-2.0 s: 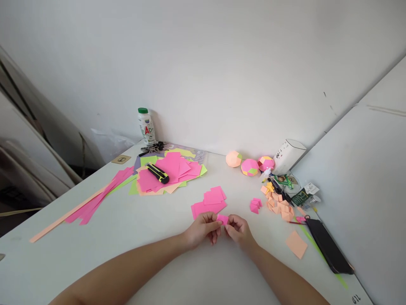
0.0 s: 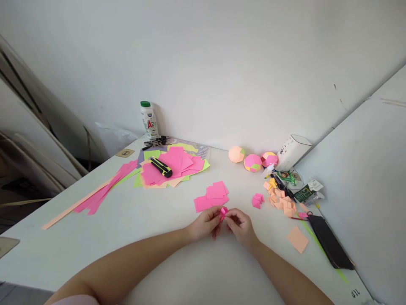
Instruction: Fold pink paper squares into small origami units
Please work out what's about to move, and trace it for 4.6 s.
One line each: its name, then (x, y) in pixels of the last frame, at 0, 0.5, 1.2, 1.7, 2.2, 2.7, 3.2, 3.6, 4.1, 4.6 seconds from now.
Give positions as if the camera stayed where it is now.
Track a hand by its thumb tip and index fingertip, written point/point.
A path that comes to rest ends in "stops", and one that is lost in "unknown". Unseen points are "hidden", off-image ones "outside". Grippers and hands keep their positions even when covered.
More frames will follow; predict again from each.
left hand: (225, 214)/(229, 212) (225, 217)/(226, 206) (223, 222)/(226, 210) (226, 218)/(223, 220) (225, 212)/(221, 213) (225, 214)/(227, 212) (226, 221)/(229, 213) (224, 222)/(227, 208) (225, 225)/(230, 212) (227, 220)/(231, 216)
right hand: (226, 217)/(226, 218) (226, 218)/(227, 213) (228, 221)/(228, 219) (227, 216)/(229, 224) (227, 226)/(225, 220) (226, 221)/(222, 221) (225, 217)/(232, 216) (224, 221)/(225, 222) (226, 225)/(226, 227) (226, 225)/(232, 228)

